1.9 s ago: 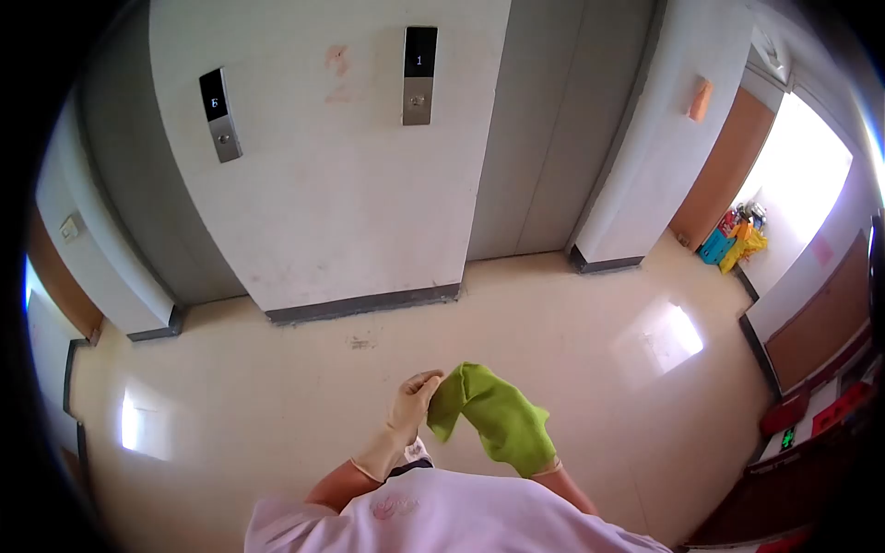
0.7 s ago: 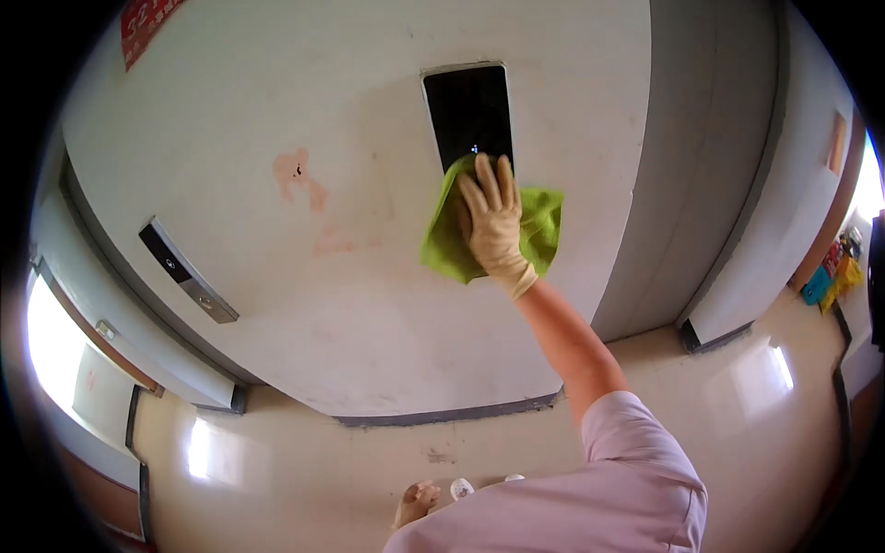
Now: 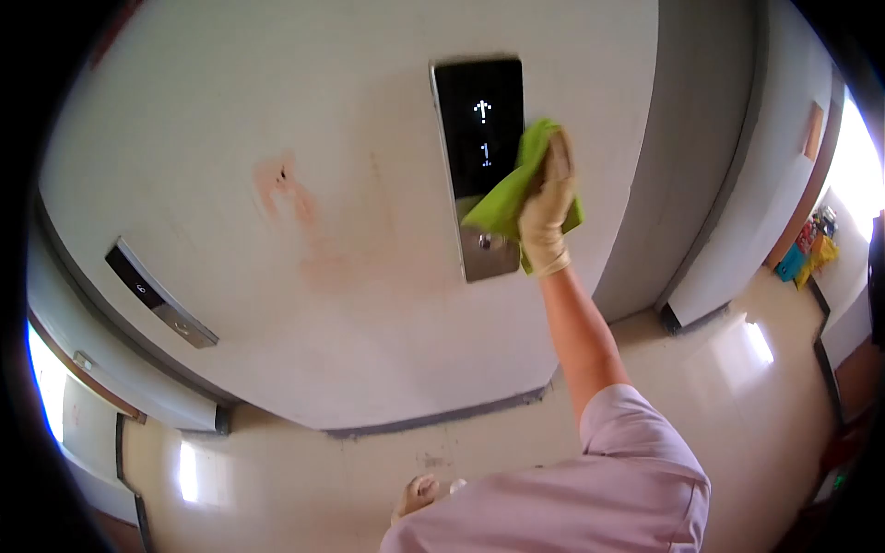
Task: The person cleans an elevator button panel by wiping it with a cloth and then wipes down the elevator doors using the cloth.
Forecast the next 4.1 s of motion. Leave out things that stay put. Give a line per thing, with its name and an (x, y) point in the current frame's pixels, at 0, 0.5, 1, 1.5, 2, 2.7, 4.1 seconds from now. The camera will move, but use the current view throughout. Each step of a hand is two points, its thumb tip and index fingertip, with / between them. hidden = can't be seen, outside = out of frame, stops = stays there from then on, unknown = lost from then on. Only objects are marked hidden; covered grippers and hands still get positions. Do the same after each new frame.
green cleaning cloth: (519, 191) (508, 273) (512, 289) (510, 284) (512, 296) (501, 297) (528, 276)
left hand: (434, 484)/(429, 478) (436, 489)/(428, 482) (440, 491)/(433, 483) (442, 500)/(436, 493) (440, 500)/(435, 494) (435, 502)/(430, 497) (452, 479)/(446, 471)
right hand: (530, 166)/(536, 139) (514, 270)/(518, 245) (514, 283)/(509, 263) (515, 286)/(514, 257) (513, 295)/(516, 271) (503, 297)/(512, 272) (538, 274)/(519, 247)

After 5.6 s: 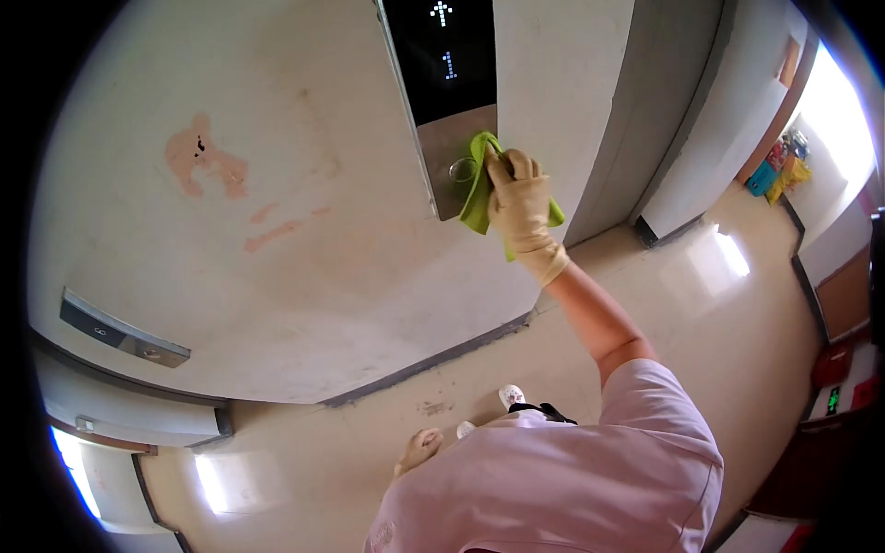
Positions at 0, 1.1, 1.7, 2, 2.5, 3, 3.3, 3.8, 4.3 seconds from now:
green cleaning cloth: (487, 191) (435, 231) (419, 214) (430, 188) (419, 199) (428, 180) (440, 266) (441, 224) (440, 235)
right hand: (495, 185)/(475, 149) (440, 226)/(447, 182) (426, 223)/(445, 167) (429, 210)/(456, 156) (425, 231)/(443, 170) (433, 211)/(454, 150) (446, 259)/(454, 208) (457, 222)/(440, 188) (452, 251)/(445, 211)

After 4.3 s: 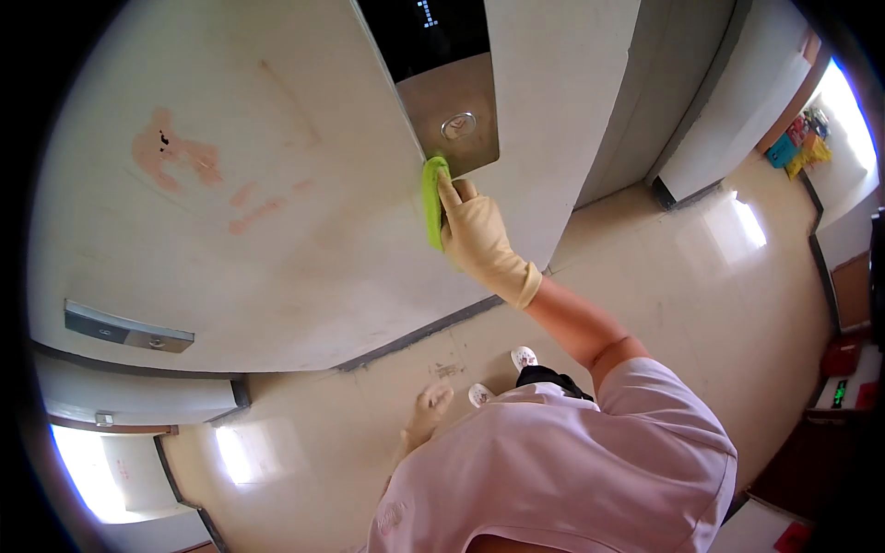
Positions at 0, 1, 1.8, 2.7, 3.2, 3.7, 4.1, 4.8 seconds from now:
green cleaning cloth: (433, 200) (412, 414) (441, 224) (442, 207) (456, 206) (469, 281) (462, 238) (422, 207)
left hand: (453, 393)/(443, 380) (385, 387)/(394, 360) (429, 218)/(424, 197) (433, 183)/(396, 176) (405, 193)/(395, 178) (444, 254)/(442, 246) (441, 208)/(428, 211) (413, 188)/(403, 189)
right hand: (447, 217)/(438, 174) (412, 366)/(411, 363) (550, 293)/(547, 266) (539, 294)/(531, 277) (544, 290)/(539, 267) (488, 262)/(484, 255) (464, 189)/(473, 189) (427, 179)/(420, 192)

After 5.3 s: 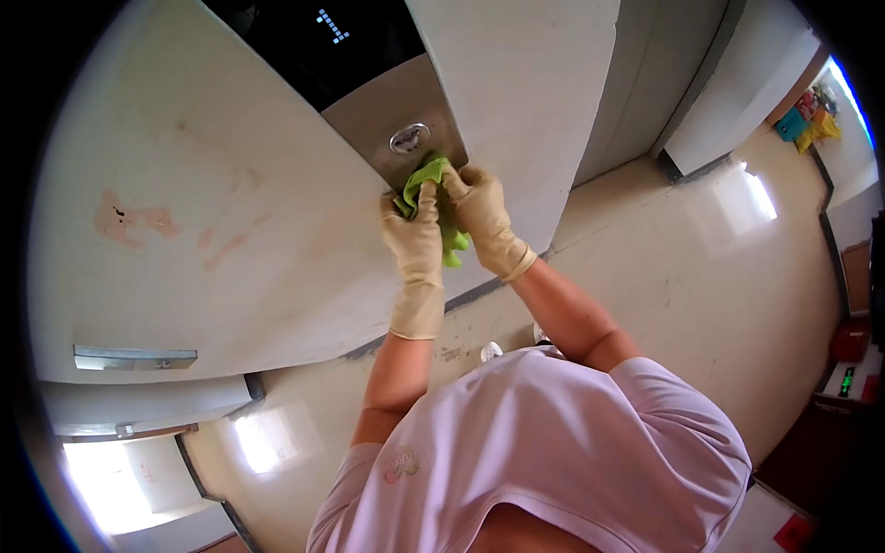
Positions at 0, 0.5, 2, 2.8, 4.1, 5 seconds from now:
green cleaning cloth: (440, 205) (464, 190) (462, 195) (442, 264) (421, 217) (463, 211)
left hand: (428, 182)/(413, 184) (448, 161)/(465, 158) (442, 173)/(445, 165) (408, 208)/(388, 211) (415, 180)/(388, 168) (447, 184)/(400, 178)
right hand: (441, 166)/(445, 181) (451, 150)/(484, 132) (441, 175)/(467, 145) (450, 228)/(454, 221) (441, 236)/(440, 233) (460, 239)/(459, 238)

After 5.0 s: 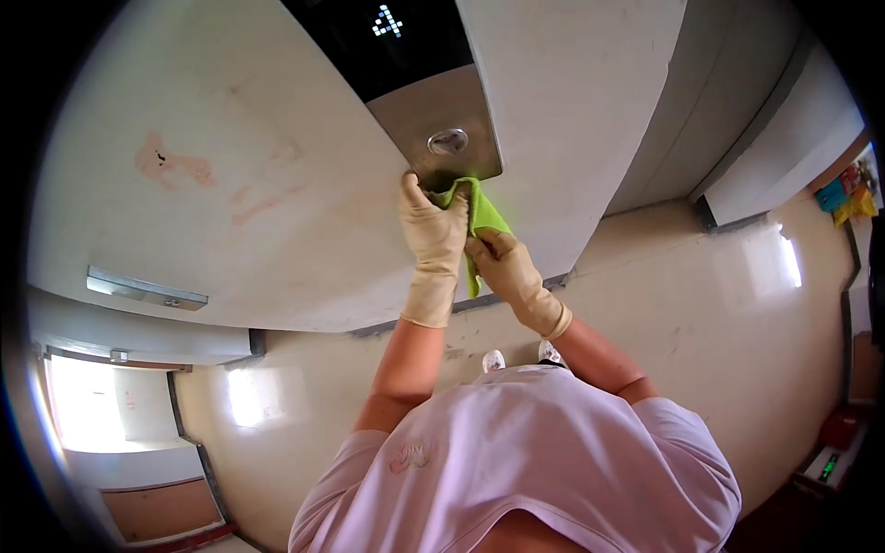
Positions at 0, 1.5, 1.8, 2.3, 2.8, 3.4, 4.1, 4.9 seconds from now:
green cleaning cloth: (477, 214) (469, 216) (450, 228) (451, 212) (452, 220) (462, 222) (434, 229) (432, 226)
left hand: (466, 185)/(421, 171) (420, 185)/(417, 186) (406, 187)/(401, 185) (421, 183)/(418, 187) (427, 192)/(427, 200) (445, 196)/(442, 200) (415, 207)/(412, 211) (420, 224)/(416, 237)
right hand: (469, 242)/(470, 240) (461, 243)/(460, 243) (472, 215)/(478, 210) (457, 163)/(476, 169) (443, 162)/(466, 167) (452, 158)/(476, 167) (430, 174)/(448, 181) (436, 164)/(455, 171)

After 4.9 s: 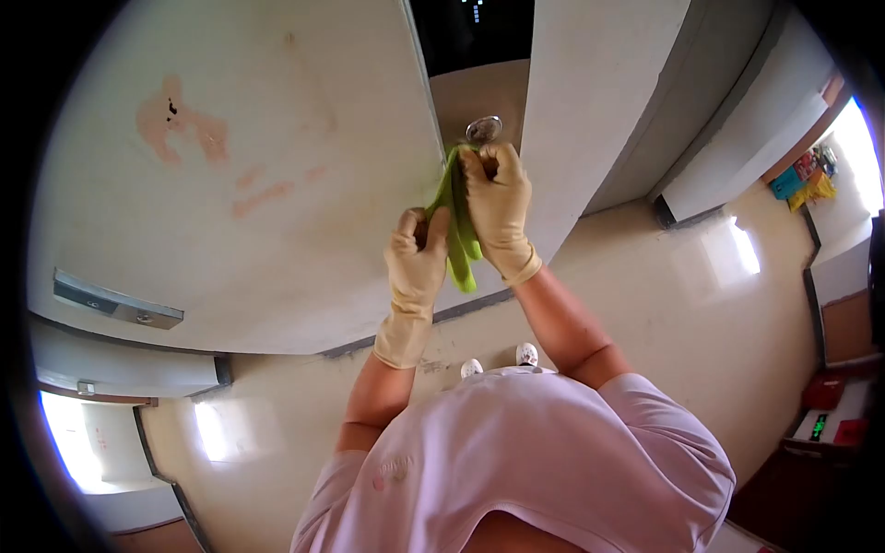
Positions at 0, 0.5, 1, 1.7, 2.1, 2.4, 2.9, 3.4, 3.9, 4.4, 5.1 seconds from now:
green cleaning cloth: (456, 214) (462, 212) (448, 190) (458, 281) (481, 320) (492, 309) (498, 210) (502, 221) (506, 225) (506, 227) (515, 186)
left hand: (445, 212)/(438, 227) (452, 208)/(448, 225) (432, 177)/(432, 193) (433, 255)/(432, 259) (488, 279)/(481, 294) (475, 272)/(469, 290) (470, 212)/(463, 219) (475, 214)/(473, 217) (487, 219)/(480, 225) (484, 224)/(480, 231) (498, 230)/(492, 235)
right hand: (462, 155)/(479, 162) (464, 153)/(481, 159) (443, 123)/(465, 135) (487, 264)/(500, 266) (479, 308)/(471, 266) (516, 290)/(507, 283) (521, 170)/(521, 174) (515, 167)/(515, 173) (505, 168)/(513, 176) (506, 162)/(520, 175) (530, 133)/(524, 137)

